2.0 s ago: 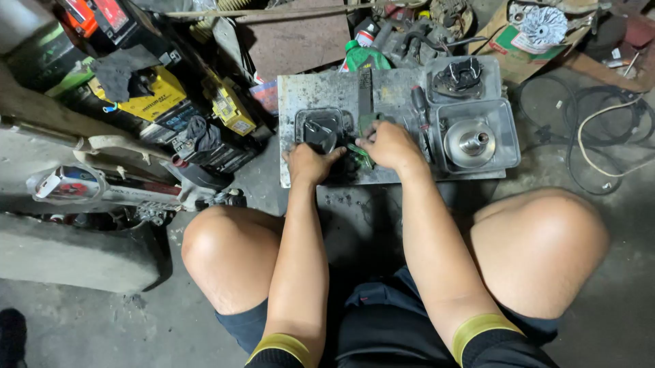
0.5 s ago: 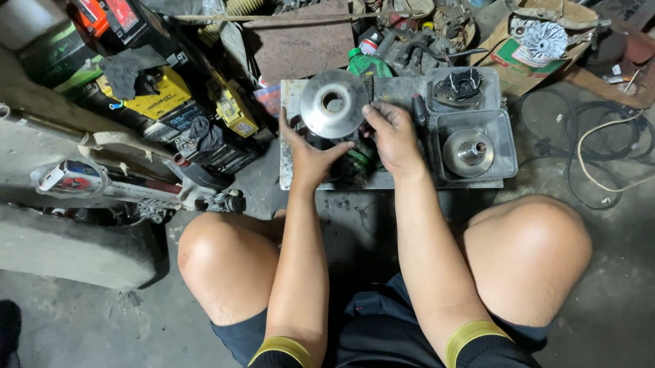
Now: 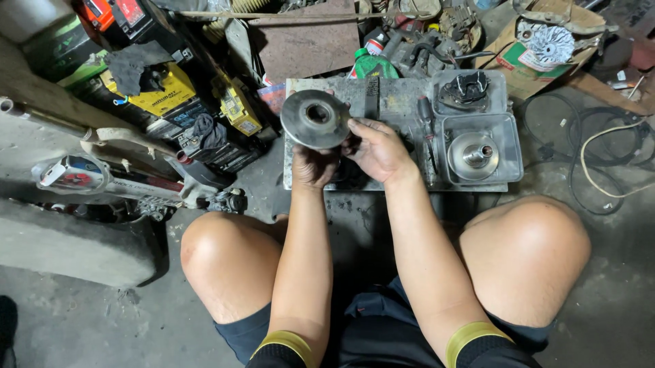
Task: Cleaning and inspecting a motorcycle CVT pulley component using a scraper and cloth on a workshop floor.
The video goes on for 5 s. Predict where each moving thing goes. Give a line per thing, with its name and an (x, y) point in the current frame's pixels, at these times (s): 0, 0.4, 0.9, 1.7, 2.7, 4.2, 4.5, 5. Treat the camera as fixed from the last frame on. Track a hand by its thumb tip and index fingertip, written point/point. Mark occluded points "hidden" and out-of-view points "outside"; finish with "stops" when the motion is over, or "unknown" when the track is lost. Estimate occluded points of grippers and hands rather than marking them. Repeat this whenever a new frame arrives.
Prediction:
round steel CVT pulley half: (316, 119) (305, 120) (290, 122) (291, 126) (296, 126) (299, 132) (311, 130) (330, 137)
dirty toothbrush with green handle: (358, 156) (353, 153) (349, 150) (353, 147) (369, 147) (350, 142) (350, 150) (356, 155)
left hand: (291, 151)/(320, 117) (278, 136)/(282, 98) (261, 139)/(270, 101) (253, 141)/(279, 101) (253, 131)/(294, 102) (263, 136)/(281, 101) (267, 135)/(291, 97) (279, 127)/(337, 107)
right hand: (349, 122)/(348, 125) (349, 124)/(350, 138) (363, 157)/(366, 150) (374, 157)/(369, 152) (386, 149)/(380, 150) (374, 154)/(369, 155) stops

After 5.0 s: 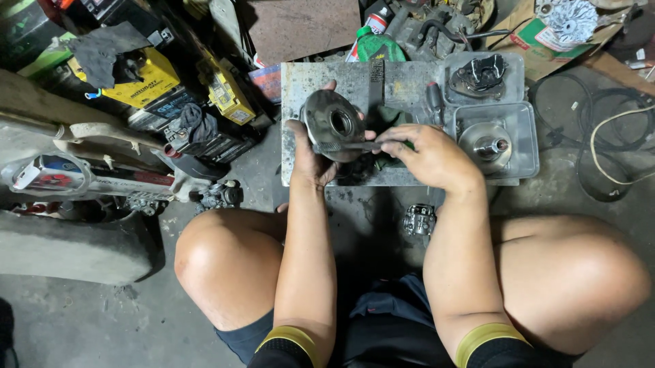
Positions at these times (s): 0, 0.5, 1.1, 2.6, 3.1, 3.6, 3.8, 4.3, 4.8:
round steel CVT pulley half: (334, 126) (340, 130) (338, 131) (325, 123) (312, 118) (303, 117) (305, 114) (300, 113) (300, 117)
dirty toothbrush with green handle: (362, 145) (361, 135) (358, 116) (355, 113) (362, 123) (370, 121) (358, 127) (367, 126) (361, 131)
left hand: (277, 117)/(340, 92) (283, 137)/(338, 85) (300, 134)/(332, 83) (313, 142)/(311, 86) (295, 136)/(291, 80) (293, 137)/(279, 82) (297, 135)/(275, 82) (294, 144)/(271, 85) (285, 145)/(277, 82)
right hand: (387, 146)/(379, 148) (384, 141)/(378, 144) (378, 129)/(370, 130) (378, 131)/(369, 135) (389, 138)/(380, 142) (393, 137)/(386, 139) (385, 144)/(377, 154) (393, 141)/(388, 141) (386, 146)/(379, 147)

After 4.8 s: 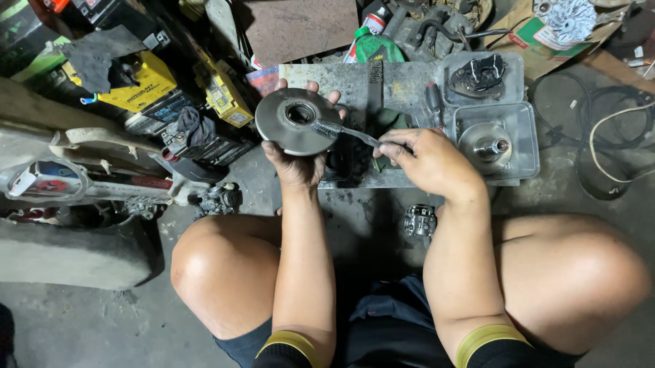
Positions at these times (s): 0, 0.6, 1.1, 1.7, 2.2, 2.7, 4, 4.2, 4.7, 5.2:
dirty toothbrush with green handle: (359, 135) (360, 134) (349, 144) (368, 131) (366, 133) (362, 148) (357, 143) (357, 142) (359, 141) (371, 109)
left hand: (283, 150)/(274, 86) (273, 152)/(280, 86) (268, 150)/(290, 86) (259, 147)/(295, 85) (255, 144)/(303, 86) (251, 137)/(306, 83) (243, 123)/(288, 85) stops
right hand: (385, 150)/(378, 151) (386, 147)/(376, 147) (379, 156)/(371, 155) (395, 142)/(388, 144) (388, 149)/(383, 144) (392, 154)/(383, 153) (371, 149)/(370, 139) (373, 147)/(372, 141) (374, 143)/(373, 139) (391, 122)/(384, 128)

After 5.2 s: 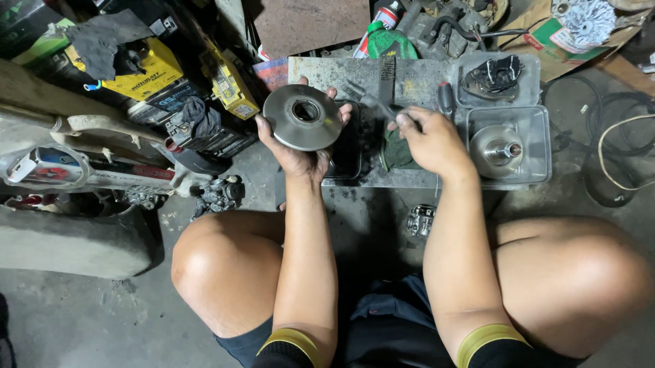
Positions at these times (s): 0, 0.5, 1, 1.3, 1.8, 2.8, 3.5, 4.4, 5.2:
round steel CVT pulley half: (303, 118) (308, 122) (316, 123) (332, 128) stops
dirty toothbrush with green handle: (383, 106) (372, 121) (363, 140) (360, 119) (367, 113) (361, 119) (369, 125) (384, 130) (389, 127)
left hand: (254, 116)/(301, 80) (263, 118)/(313, 82) (273, 119)/(327, 83) (287, 119)/(342, 88) (289, 122)/(335, 85) (295, 126)/(325, 81) (303, 132)/(324, 83) (296, 121)/(331, 88) (291, 120)/(336, 82)
right hand: (404, 121)/(395, 127) (393, 129)/(389, 131) (388, 142)/(385, 147) (383, 130)/(378, 133) (388, 131)/(383, 136) (385, 144)/(380, 139) (391, 149)/(391, 142) (408, 139)/(405, 132) (417, 138)/(416, 131)

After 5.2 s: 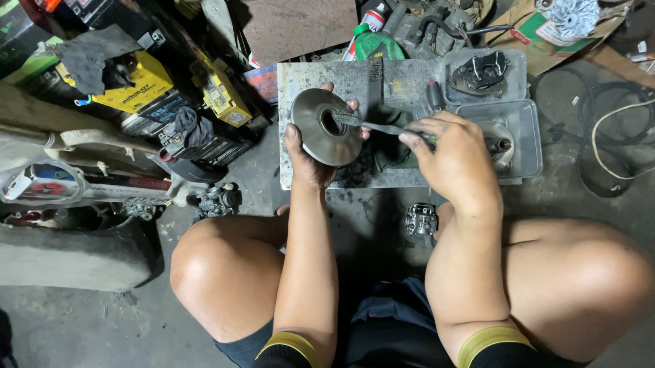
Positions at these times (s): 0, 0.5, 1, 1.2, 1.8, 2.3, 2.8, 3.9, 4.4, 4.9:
round steel CVT pulley half: (327, 127) (330, 127) (334, 128) (334, 129) (331, 128) (314, 121) stops
dirty toothbrush with green handle: (381, 128) (384, 125) (382, 123) (390, 116) (373, 123) (374, 133) (369, 139) (370, 144) (359, 145) (367, 134)
left hand: (283, 124)/(327, 85) (280, 125)/(335, 83) (284, 125)/(344, 85) (282, 122)/(343, 84) (279, 119)/(341, 84) (272, 117)/(335, 83) (273, 116)/(339, 84) (267, 114)/(317, 84) (280, 127)/(301, 84) (277, 132)/(300, 82)
right hand: (409, 137)/(407, 130) (407, 141)/(406, 134) (404, 145)/(396, 139) (411, 137)/(405, 130) (393, 147)/(384, 142) (393, 143)/(382, 140) (387, 147)/(382, 152) (389, 151)/(382, 152) (375, 152)/(377, 167) (385, 145)/(379, 149)

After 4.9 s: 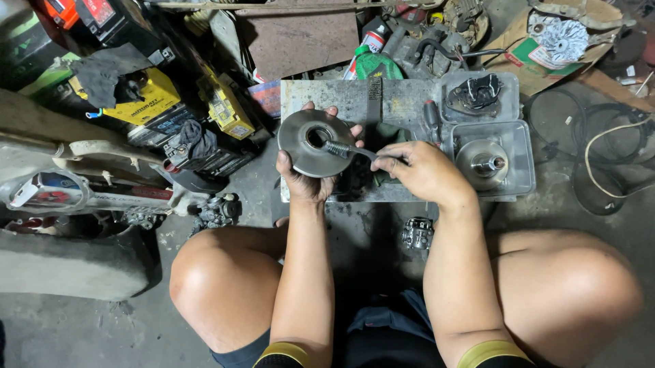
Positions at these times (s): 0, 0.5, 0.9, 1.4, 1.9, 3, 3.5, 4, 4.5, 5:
round steel CVT pulley half: (316, 143) (314, 142) (316, 142) (326, 140) (348, 153) (351, 160) (347, 157) (352, 163) (354, 160) (348, 156)
dirty toothbrush with green handle: (365, 153) (365, 160) (371, 143) (361, 163) (368, 140) (373, 140) (372, 179) (381, 137) stops
left hand: (279, 151)/(302, 103) (279, 152)/(299, 104) (280, 152)/(297, 105) (287, 148)/(312, 104) (294, 160)/(340, 116) (306, 162)/(360, 121) (307, 161)/(354, 121) (344, 180)/(360, 127) (349, 189)/(349, 112) (343, 190)/(339, 108)
right hand: (382, 163)/(377, 167) (382, 171)/(374, 170) (385, 153)/(385, 143) (381, 171)/(379, 186) (380, 149)/(376, 153) (388, 152)/(385, 153) (387, 180)/(385, 176) (398, 152)/(395, 151) stops

